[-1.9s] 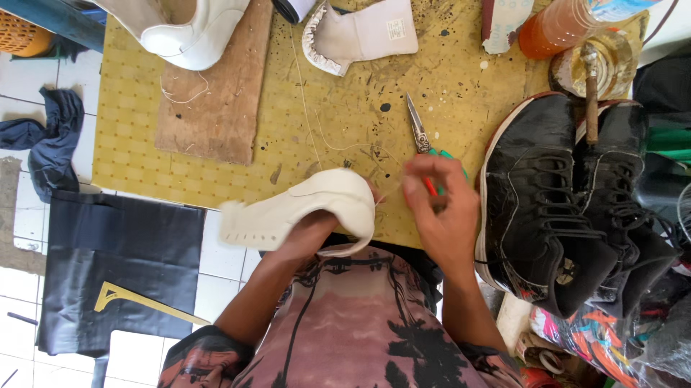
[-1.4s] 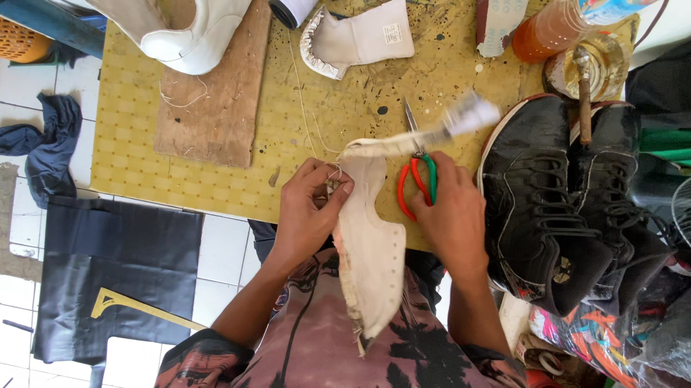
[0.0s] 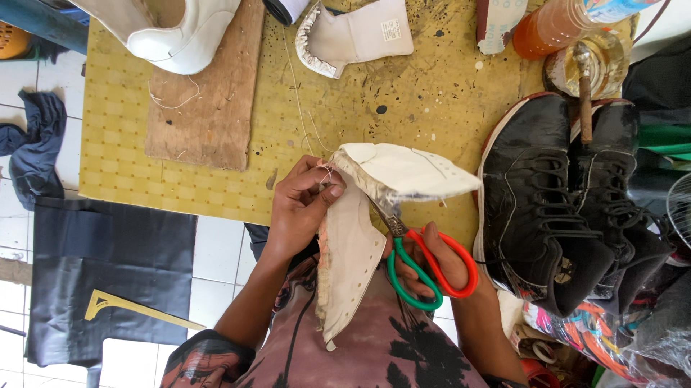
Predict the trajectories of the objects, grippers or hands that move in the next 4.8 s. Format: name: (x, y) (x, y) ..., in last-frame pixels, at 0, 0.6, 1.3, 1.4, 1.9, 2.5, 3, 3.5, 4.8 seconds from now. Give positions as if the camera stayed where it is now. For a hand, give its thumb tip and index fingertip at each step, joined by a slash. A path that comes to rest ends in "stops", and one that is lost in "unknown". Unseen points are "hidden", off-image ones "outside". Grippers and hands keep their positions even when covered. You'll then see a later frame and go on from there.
white leather shoe upper: (362, 199) (355, 203) (355, 205) (353, 206) (352, 207) (317, 190) (309, 185) (295, 171) (307, 177)
scissors with red and green handles: (405, 237) (404, 235) (401, 240) (400, 239) (398, 244) (428, 206) (378, 214) (381, 282) (391, 305)
left hand: (342, 191)/(343, 192) (337, 194)/(338, 194) (336, 194)/(336, 196) (334, 193)/(333, 196) (330, 194)/(332, 197) (335, 197)/(341, 191) (354, 237)/(346, 196) (293, 226)/(299, 203) (322, 261)/(308, 206)
right hand: (437, 234)/(405, 274) (432, 229)/(403, 272) (436, 227)/(411, 284) (433, 230)/(409, 283) (426, 236)/(403, 285) (390, 217)/(409, 197) (351, 228)/(362, 207) (408, 304)/(361, 297) (399, 327)/(375, 328)

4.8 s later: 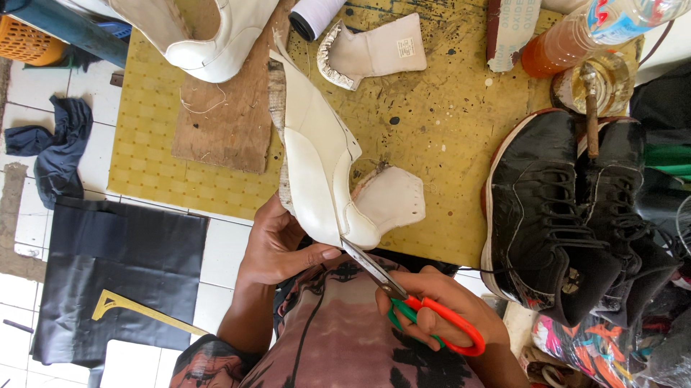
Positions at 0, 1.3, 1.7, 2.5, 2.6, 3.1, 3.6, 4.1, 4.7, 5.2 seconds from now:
white leather shoe upper: (324, 178) (313, 192) (318, 192) (340, 185) (338, 179) (346, 183) (338, 171) (358, 149) (394, 91) (398, 94)
scissors with red and green handles: (402, 295) (416, 246) (406, 201) (400, 209) stops
awl with wooden handle: hidden hidden hidden (448, 248) (443, 240) (444, 236) (445, 228) hidden hidden hidden
left hand: (335, 258)/(323, 206) (282, 204)/(299, 179) (341, 239)/(332, 219) (373, 257)/(373, 252) (370, 251)/(369, 246) (379, 241)/(385, 228) (376, 237)/(381, 212) (364, 194)/(378, 166) (348, 87)/(401, 76) (353, 90)/(398, 100)
right hand: (408, 320)/(384, 323) (399, 266)/(414, 244) (408, 220)/(412, 190) (385, 262)/(421, 205) (387, 256)/(419, 207) (384, 240)/(423, 211) (397, 236)/(432, 200) (413, 206)/(438, 165) (409, 143)/(443, 95) (439, 112)/(432, 82)

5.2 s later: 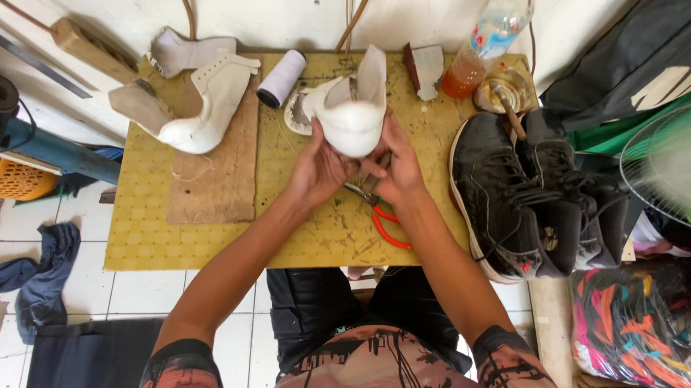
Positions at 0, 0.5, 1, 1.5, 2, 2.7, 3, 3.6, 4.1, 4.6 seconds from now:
white leather shoe upper: (352, 121) (347, 127) (350, 129) (349, 129) (347, 128) (347, 119) (344, 117) (344, 127) (342, 133) (345, 126)
left hand: (316, 122)/(353, 125) (316, 125)/(340, 132) (316, 124)/(344, 134) (313, 126)/(343, 121) (312, 124)/(342, 119) (313, 130)/(318, 118) (307, 125)/(318, 113) (308, 122)/(329, 120) (323, 133)/(336, 128) (312, 125)/(338, 120)

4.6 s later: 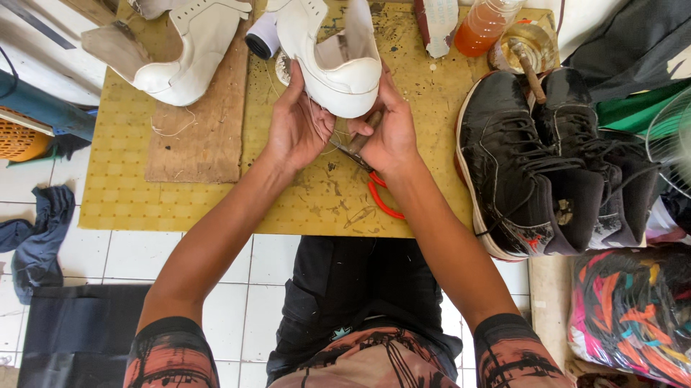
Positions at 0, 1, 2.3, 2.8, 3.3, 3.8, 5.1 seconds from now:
white leather shoe upper: (337, 73) (358, 87) (370, 95) stops
white leather shoe upper: (179, 71) (179, 71) (179, 71) (201, 81) (197, 78) (195, 104) (306, 181)
wooden board: (200, 116) (200, 116) (200, 116) (259, 132) (251, 125) stops
awl with wooden handle: (363, 134) (393, 134) hidden (372, 235) (343, 224) (315, 214) (405, 223)
left hand: (298, 70)/(329, 66) (327, 80)/(341, 121) (158, 108)/(125, 79) (213, 117)/(193, 100) (195, 97)/(178, 94) (190, 150)/(155, 130) (339, 220)/(327, 212)
right hand: (373, 78)/(372, 65) (398, 69)/(399, 49) (356, 214)/(346, 186) (349, 240)/(345, 215) (293, 222)/(276, 194) (292, 215)/(281, 197) (380, 208)/(392, 201)

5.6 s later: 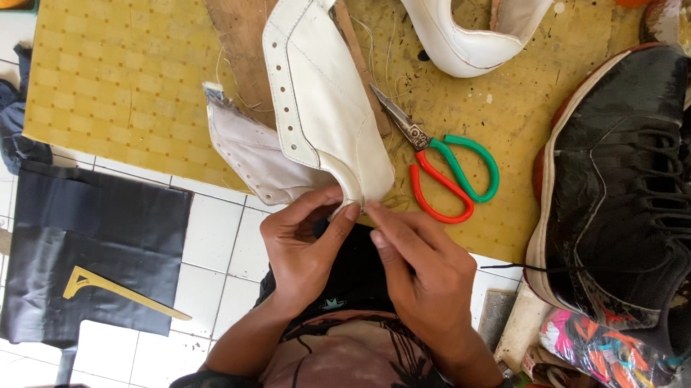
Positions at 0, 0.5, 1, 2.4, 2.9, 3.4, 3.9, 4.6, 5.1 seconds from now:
white leather shoe upper: (329, 140) (334, 141) (337, 144) (340, 145) (343, 146) (341, 146) (352, 150) stops
left hand: (355, 214)/(349, 197) (357, 215)/(349, 199) (361, 217)/(355, 201) (362, 216)/(357, 203) (365, 216)/(356, 205) (363, 215)/(356, 204) (368, 213)/(367, 205) (376, 216)/(364, 199) (373, 214)/(367, 214)
right hand: (378, 235)/(372, 208) (374, 225)/(367, 210) (379, 228)/(372, 212) (382, 226)/(368, 212) (387, 229)/(372, 214) (387, 226)/(372, 214) (395, 227)/(379, 215) stops

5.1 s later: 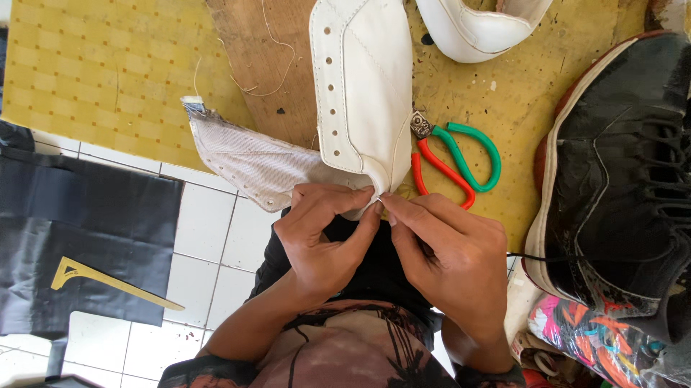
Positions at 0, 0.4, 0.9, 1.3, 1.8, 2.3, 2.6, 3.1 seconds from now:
white leather shoe upper: (358, 135) (360, 135) (375, 144) (376, 147) (394, 143) (427, 123) stops
left hand: (375, 203)/(370, 203) (376, 203)/(372, 204) (382, 202)/(383, 202) (382, 200)/(385, 203) (398, 199)/(399, 201) (344, 97)/(364, 77) outside outside
right hand: (399, 213)/(383, 204) (400, 215)/(385, 204) (405, 211)/(394, 208) (407, 212)/(394, 210) (416, 210)/(412, 215) (466, 205)/(480, 150) (452, 295)/(508, 279) (420, 312)/(451, 287)

